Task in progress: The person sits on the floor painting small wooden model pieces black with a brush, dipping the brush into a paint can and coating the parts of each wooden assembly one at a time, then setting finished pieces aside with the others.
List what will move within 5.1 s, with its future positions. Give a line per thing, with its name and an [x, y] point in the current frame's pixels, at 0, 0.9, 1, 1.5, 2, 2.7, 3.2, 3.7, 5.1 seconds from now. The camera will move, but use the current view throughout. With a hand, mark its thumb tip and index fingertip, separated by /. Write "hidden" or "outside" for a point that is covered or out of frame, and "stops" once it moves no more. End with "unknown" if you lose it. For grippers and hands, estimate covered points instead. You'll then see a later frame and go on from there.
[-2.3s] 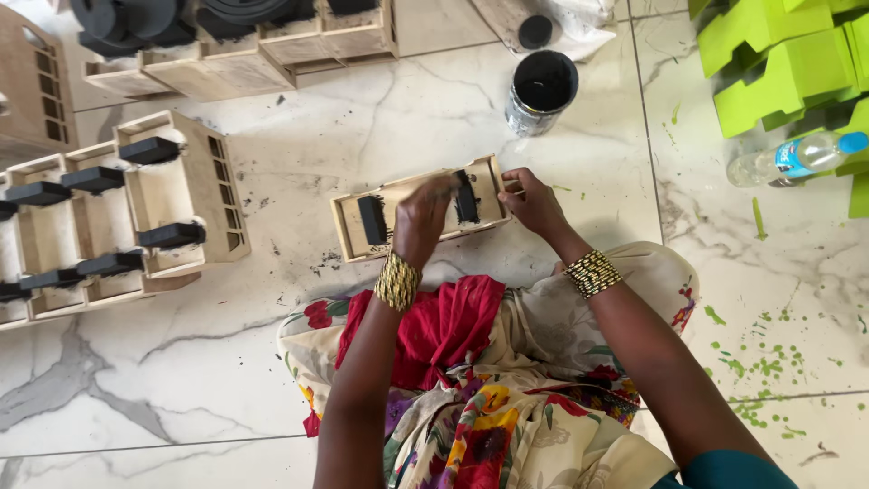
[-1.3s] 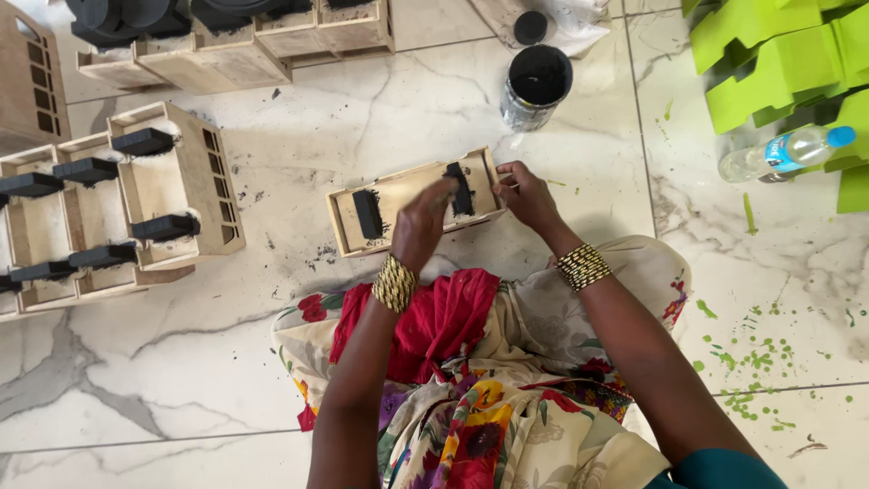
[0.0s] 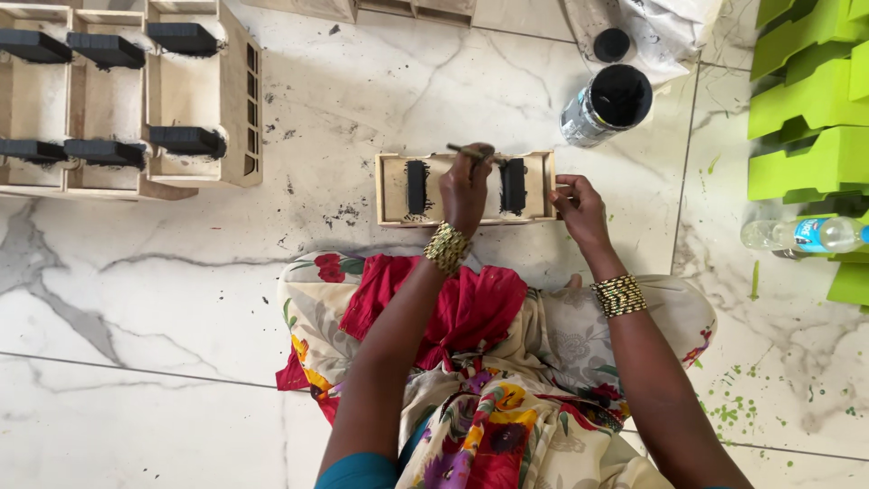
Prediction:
paintbrush: [471, 152] [487, 159] [494, 161] [492, 177] [487, 175] [508, 177] [504, 195] [543, 216] [561, 194]
wooden model with two black blocks: [464, 189] [464, 189] [464, 189] [464, 189] [464, 189] [464, 189] [464, 189] [464, 189] [425, 188]
left hand: [487, 156]/[484, 152] [495, 164]/[500, 157] [499, 162]/[505, 154] [498, 177]/[504, 170] [495, 173]/[501, 164] [508, 177]/[514, 171] [514, 204]/[516, 187] [542, 233]/[546, 203] [346, 170]/[356, 181]
right hand: [551, 193]/[557, 181] [541, 187]/[549, 174] [541, 187]/[549, 175] [539, 187]/[546, 175] [537, 187]/[545, 175] [534, 192]/[542, 179] [536, 228]/[556, 198] [548, 220]/[562, 196] [544, 191]/[543, 193]

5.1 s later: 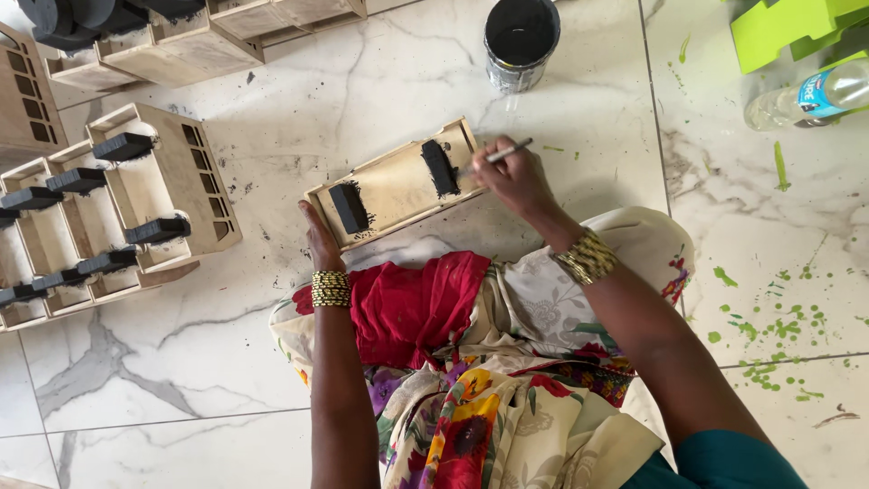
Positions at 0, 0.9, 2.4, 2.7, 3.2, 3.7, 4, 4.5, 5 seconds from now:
paintbrush: [500, 155] [514, 140] [498, 170] [490, 166] [475, 147] [489, 147] [473, 149] [483, 144] [482, 148]
wooden model with two black blocks: [395, 187] [401, 179] [410, 168] [410, 164] [402, 166] [391, 168] [400, 165] [415, 162] [415, 166]
left hand: [302, 204]/[327, 206] [307, 203]/[325, 202] [329, 205]/[348, 193] [331, 196]/[351, 196] [321, 195]/[345, 192] [307, 176]/[323, 177] [314, 181]/[335, 180] [331, 183]/[344, 183] [325, 185]/[343, 176]
right hand: [480, 159]/[482, 160] [497, 140]/[500, 140] [482, 171]/[483, 165] [476, 167]/[478, 163] [462, 144]/[462, 141] [478, 150]/[475, 148] [460, 149]/[458, 149] [467, 142]/[471, 141] [470, 153]/[471, 152]

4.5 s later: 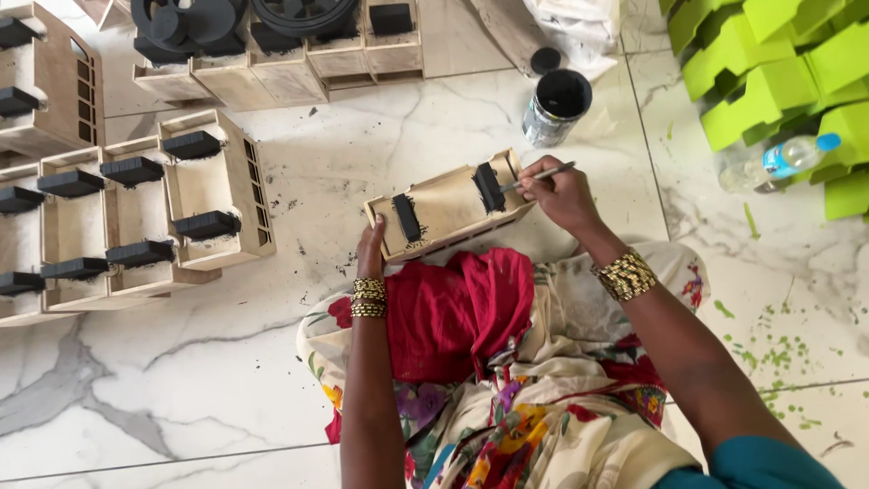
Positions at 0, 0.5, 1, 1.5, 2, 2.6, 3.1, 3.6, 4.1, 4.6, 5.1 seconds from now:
paintbrush: [538, 177] [538, 180] [562, 152] [532, 170] [521, 171] [518, 164] [517, 175] [524, 204] [560, 139] [533, 151] [542, 174]
wooden model with two black blocks: [449, 205] [450, 207] [413, 175] [427, 153] [430, 145] stops
left hand: [380, 210]/[384, 216] [376, 210]/[386, 209] [425, 142]/[363, 126] [473, 128]/[422, 88] [481, 122]/[437, 86] [486, 125]/[441, 88] [488, 124]/[441, 86] [488, 121]/[441, 84] [449, 101]/[439, 85] stops
right hand: [524, 174]/[527, 174] [526, 183]/[526, 183] [553, 153]/[552, 148] [525, 169]/[527, 167] [513, 164]/[514, 165] [507, 160]/[508, 163] [511, 171]/[510, 173] [519, 202]/[520, 203] [552, 138]/[555, 135] [514, 145]/[516, 147] [528, 174]/[530, 173]

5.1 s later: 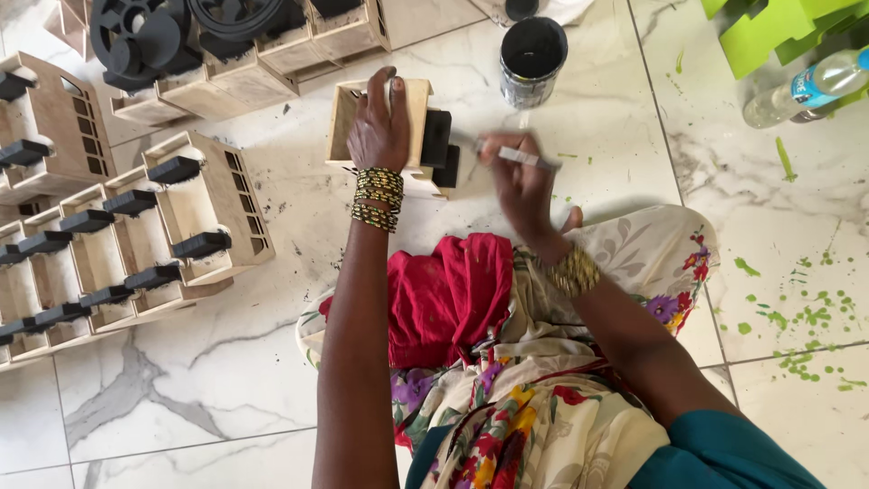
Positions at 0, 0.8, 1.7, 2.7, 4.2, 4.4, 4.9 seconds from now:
paintbrush: [505, 152] [508, 192] [482, 143] [540, 195] [433, 185] [405, 183] [394, 175]
wooden model with two black blocks: [388, 133] [387, 134] [388, 133] [389, 162] [421, 185] [418, 184] [425, 175]
left hand: [398, 82]/[390, 68] [403, 82]/[386, 68] [413, 83]/[389, 65] [419, 151]/[387, 115] [341, 225]/[346, 216] [337, 226]/[344, 214] [345, 210]/[350, 199]
right hand: [489, 155]/[492, 152] [496, 188]/[497, 186] [470, 146]/[473, 144] [537, 194]/[537, 192] [428, 186]/[431, 185] [398, 181]/[401, 182] [388, 177]/[387, 178]

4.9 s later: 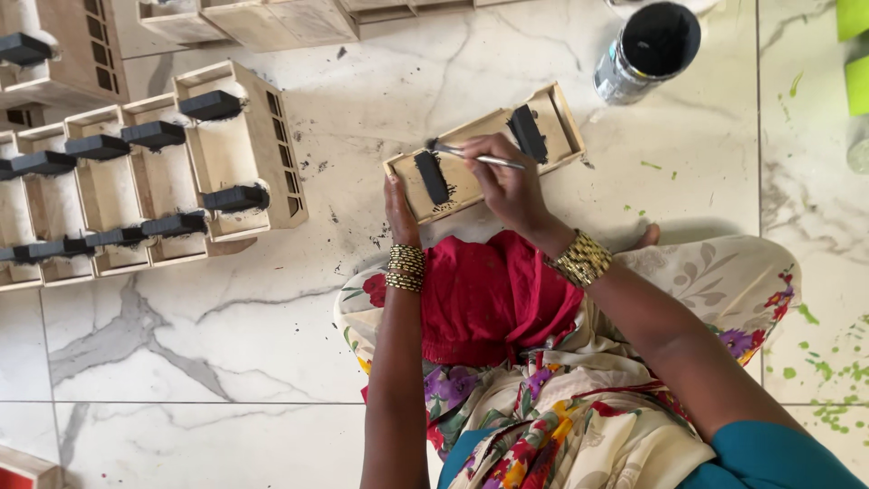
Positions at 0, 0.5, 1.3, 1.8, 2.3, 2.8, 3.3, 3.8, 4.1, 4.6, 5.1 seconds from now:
paintbrush: [475, 156] [453, 138] [571, 189] [647, 254] [645, 198] [579, 83] [660, 120] [669, 118] [620, 142] [666, 156] [637, 166]
wooden model with two black blocks: [482, 153] [489, 144] [481, 135] [477, 131] [480, 134] [482, 137] [479, 141] [449, 139] [448, 137] [420, 128] [321, 162]
left hand: [391, 178]/[393, 165] [393, 167]/[397, 154] [381, 181]/[391, 160] [384, 192]/[389, 169] [389, 188]/[397, 173] [401, 171]/[419, 180] [395, 175]/[401, 166] [460, 113]/[435, 121] [453, 107]/[433, 127] [383, 101]/[384, 127] [292, 250]/[302, 221]
right hand: [468, 157]/[467, 158] [442, 139]/[445, 143] [560, 193]/[563, 187] [633, 255]/[639, 248] [627, 199]/[633, 192] [565, 89]/[569, 88] [649, 121]/[651, 118] [663, 118]/[668, 111] [617, 140]/[616, 135] [662, 153]/[667, 148] [635, 163]/[637, 160]

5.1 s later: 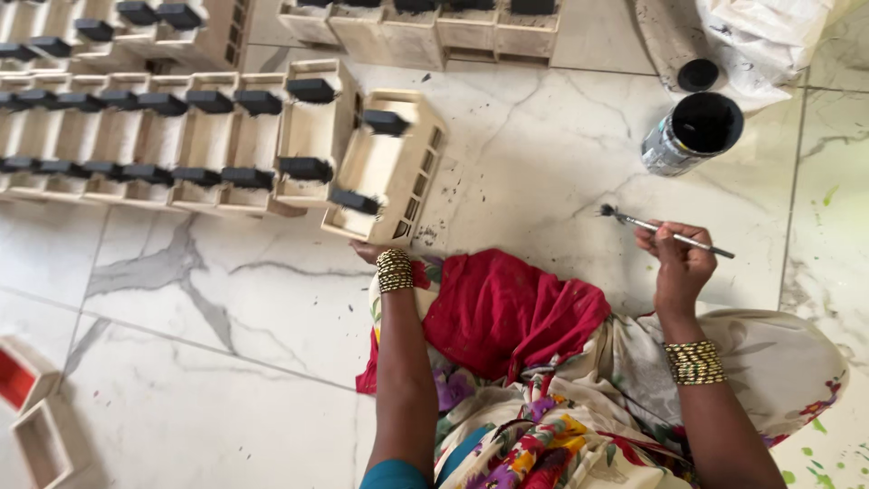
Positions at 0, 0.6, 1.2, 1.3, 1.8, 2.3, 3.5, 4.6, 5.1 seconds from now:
paintbrush: [667, 232] [656, 233] [659, 234] [654, 233] [657, 228] [687, 225] [690, 190] [682, 208] [678, 249]
wooden model with two black blocks: [383, 166] [374, 136] [376, 135] [376, 135] [373, 134] [366, 143] stops
wooden model with two black blocks: [530, 27] [530, 27] [530, 27] [530, 27] [530, 27] [530, 27] [545, 1] [546, 211] [550, 210]
left hand: [335, 233]/[350, 213] [323, 219]/[339, 208] [257, 201]/[279, 196] [284, 191]/[262, 203] [326, 187]/[334, 179] [364, 194]/[318, 195] [521, 62]/[499, 78] [469, 176]/[463, 160] [464, 178]/[444, 173]
right hand: [665, 229]/[668, 227] [652, 229]/[655, 227] [655, 230]/[660, 229] [649, 229]/[654, 227] [654, 226]/[658, 224] [687, 223]/[689, 221] [694, 190]/[690, 186] [675, 206]/[678, 201] [666, 248]/[668, 246]

